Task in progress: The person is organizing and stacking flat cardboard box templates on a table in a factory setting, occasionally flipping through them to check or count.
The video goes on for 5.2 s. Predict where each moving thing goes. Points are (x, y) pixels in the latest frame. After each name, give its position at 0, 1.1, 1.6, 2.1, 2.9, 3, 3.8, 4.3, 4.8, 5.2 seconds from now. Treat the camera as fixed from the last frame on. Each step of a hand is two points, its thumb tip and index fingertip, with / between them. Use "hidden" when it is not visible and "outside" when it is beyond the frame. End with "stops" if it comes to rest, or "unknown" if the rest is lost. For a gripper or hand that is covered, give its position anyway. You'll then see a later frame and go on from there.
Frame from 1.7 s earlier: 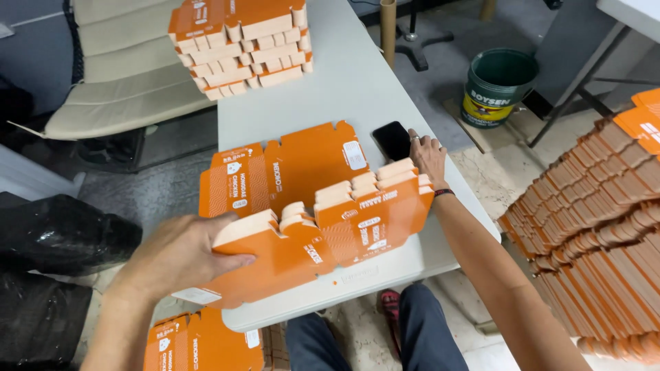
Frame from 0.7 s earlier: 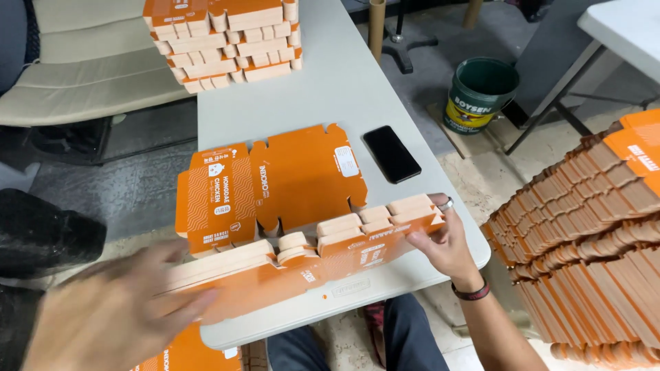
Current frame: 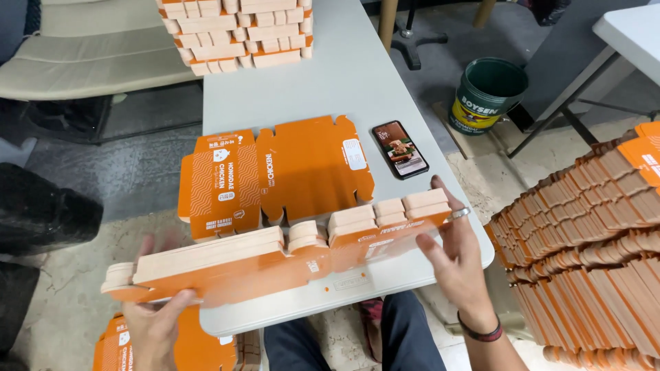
thick bundle of orange box templates: (289, 263) outside outside outside outside outside outside outside outside outside
left hand: (186, 292)/(150, 244) outside outside outside outside outside outside outside outside outside
right hand: (420, 234)/(439, 184) (430, 364)/(464, 349) (403, 364)/(408, 322) (350, 334)/(365, 338) outside outside outside outside outside outside

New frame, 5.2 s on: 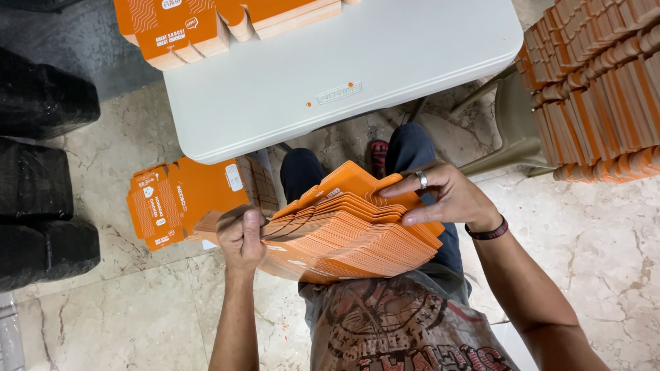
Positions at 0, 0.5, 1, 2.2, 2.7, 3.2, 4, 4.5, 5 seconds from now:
left hand: (248, 209)/(260, 237) (250, 207)/(260, 236) (251, 208)/(262, 237) (253, 200)/(263, 228) (254, 200)/(265, 226) (256, 200)/(266, 226) stops
right hand: (396, 224)/(380, 195) (397, 236)/(379, 203) (398, 219)/(383, 187) (390, 229)/(373, 189) (388, 197)/(372, 194) (388, 225)/(372, 194) (387, 228)/(372, 200) (387, 207)/(369, 204) (384, 230)/(370, 202)

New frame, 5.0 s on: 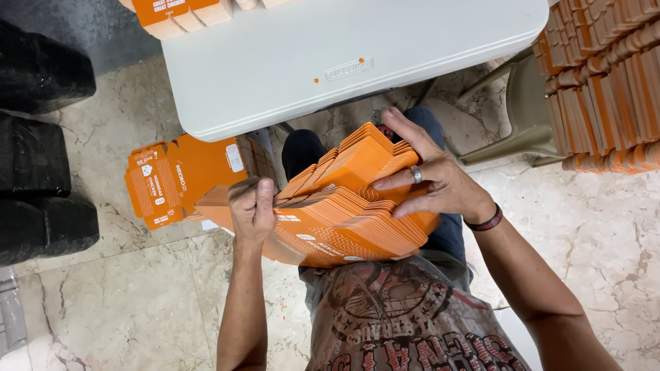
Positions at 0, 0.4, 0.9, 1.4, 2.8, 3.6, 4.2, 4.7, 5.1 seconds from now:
left hand: (263, 180)/(271, 207) (264, 178)/(273, 206) (266, 178)/(274, 205) (268, 177)/(275, 206) (273, 175)/(279, 205) stops
right hand: (391, 215)/(377, 186) (389, 194)/(372, 188) (384, 217)/(375, 186) (384, 218)/(367, 196) (380, 220)/(369, 195) (383, 206)/(366, 199) (378, 219)/(369, 198) (383, 210)/(365, 206) (374, 222)/(361, 206)

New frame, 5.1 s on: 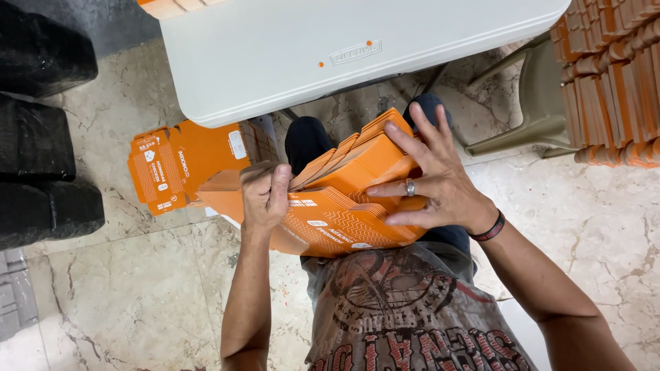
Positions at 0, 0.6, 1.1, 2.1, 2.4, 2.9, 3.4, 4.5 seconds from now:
thick bundle of orange box templates: (344, 197) (346, 197) (339, 194) (457, 161) (457, 161) (457, 161) (355, 175) (359, 188)
thin batch of orange box templates: hidden hidden hidden (373, 172) (317, 19) outside outside hidden
left hand: (280, 163)/(285, 195) (283, 162)/(283, 195) (347, 115)/(334, 146) (366, 148)/(354, 145) outside (625, 17)/outside (383, 171)/(385, 138) (266, 196)/(256, 182)
right hand: (381, 214)/(368, 198) (380, 204)/(373, 196) (409, 172)/(423, 149) (423, 178)/(413, 167) (521, 183)/(437, 159) outside unknown

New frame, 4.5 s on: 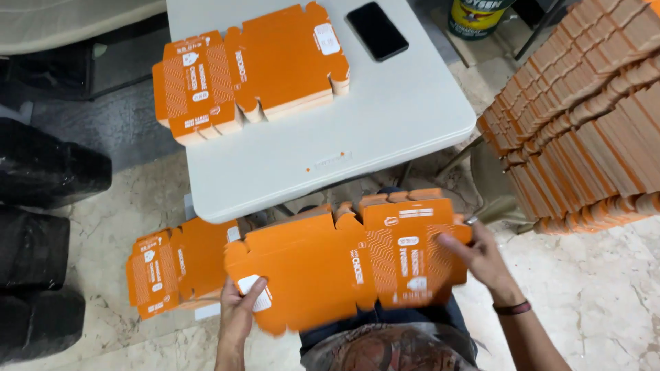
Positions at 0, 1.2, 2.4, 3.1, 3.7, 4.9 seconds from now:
thick bundle of orange box templates: (349, 263) (355, 191) (264, 38) (247, 64) (247, 58) (247, 67)
left hand: (264, 278)/(254, 265) (227, 239)/(222, 229) (165, 80)/(152, 68) (170, 87)/(164, 92) (179, 80)/(152, 83) (289, 156)/(292, 152)
right hand: (441, 238)/(438, 225) (495, 159)/(492, 166) outside (326, 21)/(341, 31) (319, 16)/(345, 35) (376, 42)/(396, 33)

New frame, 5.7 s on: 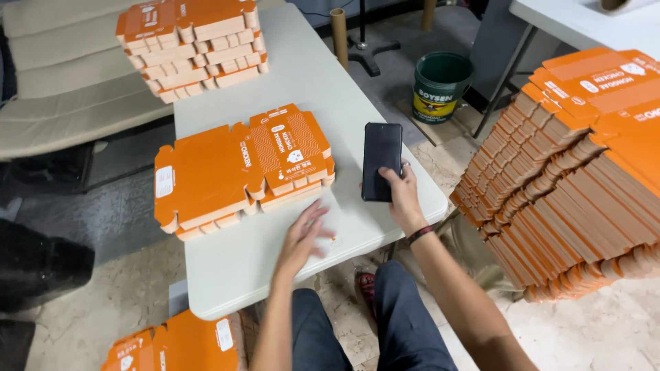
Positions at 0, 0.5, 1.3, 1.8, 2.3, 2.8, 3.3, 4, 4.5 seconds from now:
black smartphone: (382, 162) (366, 176) (364, 175) (360, 176) stops
left hand: (318, 218)/(318, 200) (344, 194)/(343, 173) (345, 194)/(342, 173) (341, 195)/(337, 174) (347, 208)/(333, 172) stops
right hand: (375, 167)/(381, 157) (367, 180)/(370, 168) (392, 161)/(364, 166) (381, 182)/(371, 169) (380, 191)/(368, 169) (363, 215)/(361, 168) (361, 215)/(359, 168) (370, 207)/(367, 169) (381, 191)/(370, 171)

